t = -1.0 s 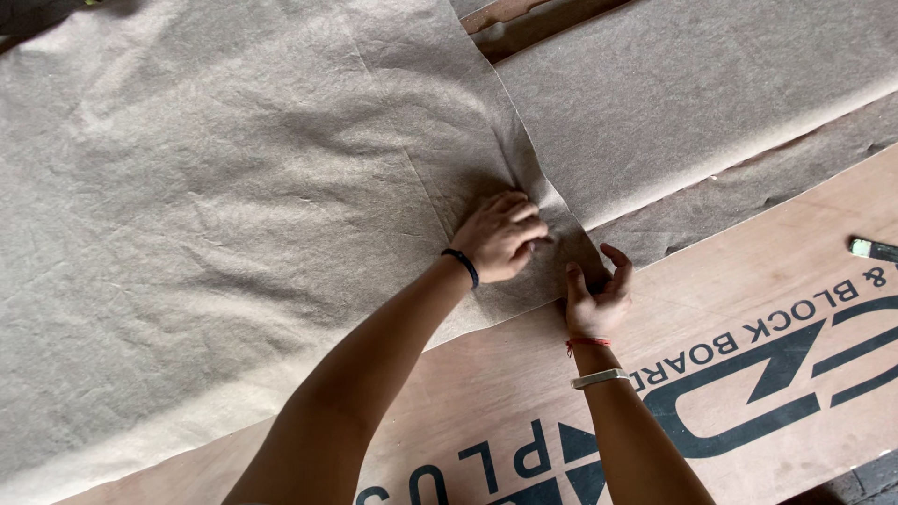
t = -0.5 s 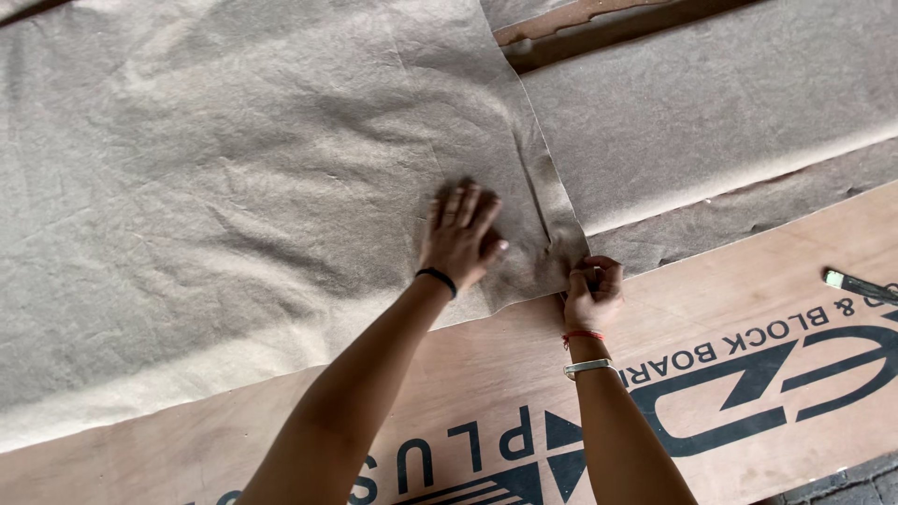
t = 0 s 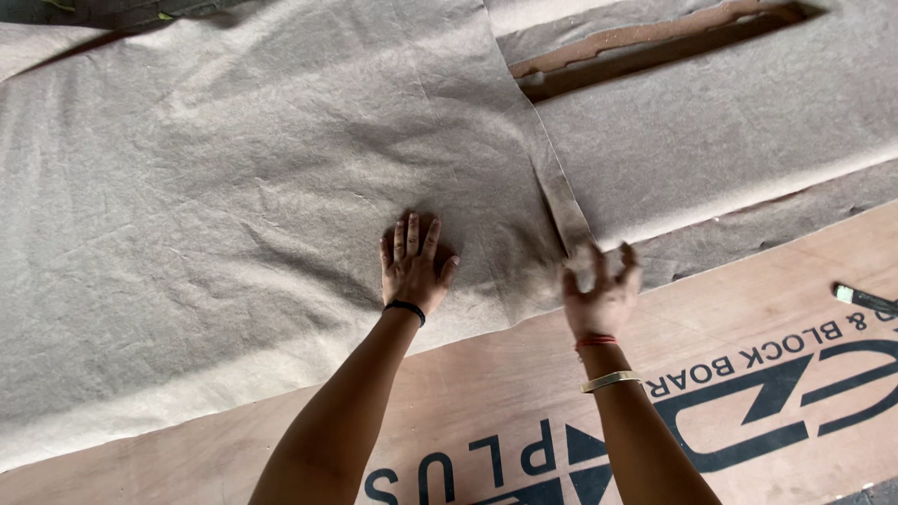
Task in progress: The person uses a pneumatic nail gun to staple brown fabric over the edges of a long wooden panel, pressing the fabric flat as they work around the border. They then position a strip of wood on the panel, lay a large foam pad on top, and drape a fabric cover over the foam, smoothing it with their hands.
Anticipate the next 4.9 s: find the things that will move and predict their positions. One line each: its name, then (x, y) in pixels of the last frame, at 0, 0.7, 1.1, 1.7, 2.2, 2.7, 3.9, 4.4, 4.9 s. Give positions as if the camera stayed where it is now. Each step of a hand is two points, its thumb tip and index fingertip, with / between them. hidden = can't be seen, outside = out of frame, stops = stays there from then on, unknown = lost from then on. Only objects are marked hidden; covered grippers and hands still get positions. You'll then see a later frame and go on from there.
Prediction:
loose grey-beige fabric cover: (274, 203) (276, 208) (279, 211) (392, 191) (392, 191) (392, 191) (392, 191) (392, 191) hidden
left hand: (456, 256)/(435, 219) (327, 281)/(302, 246) (275, 313)/(243, 284) (273, 389)/(256, 346) outside outside outside outside outside
right hand: (568, 270)/(588, 241) (493, 242)/(519, 203) (380, 286)/(395, 250) (362, 375)/(376, 351) outside outside outside outside outside

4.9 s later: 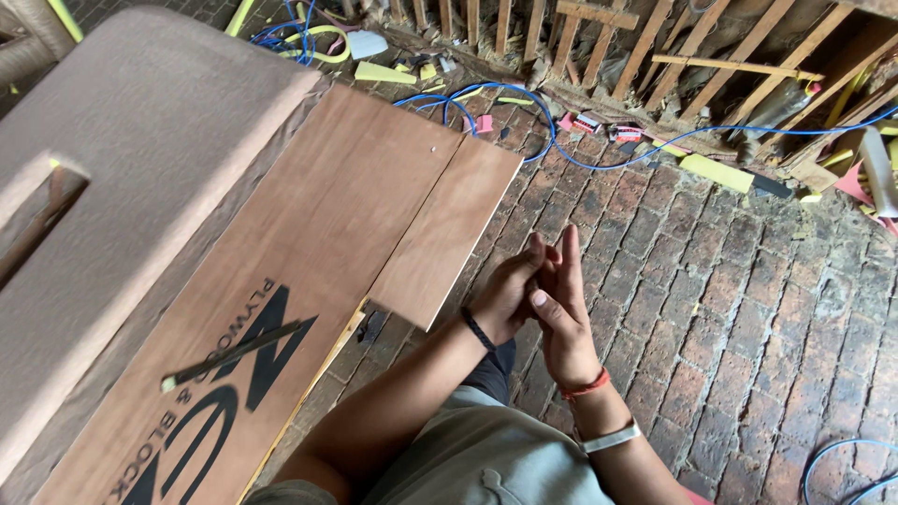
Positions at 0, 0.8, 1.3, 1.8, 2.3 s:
left hand: (532, 246)/(554, 262) (666, 69)/(686, 84) (577, 46)/(602, 42) (538, 147)/(564, 145) (724, 121)/(756, 117)
right hand: (535, 296)/(570, 233) (699, 73)/(713, 44) (655, 35)/outside (637, 136)/(574, 95) (771, 113)/(729, 101)

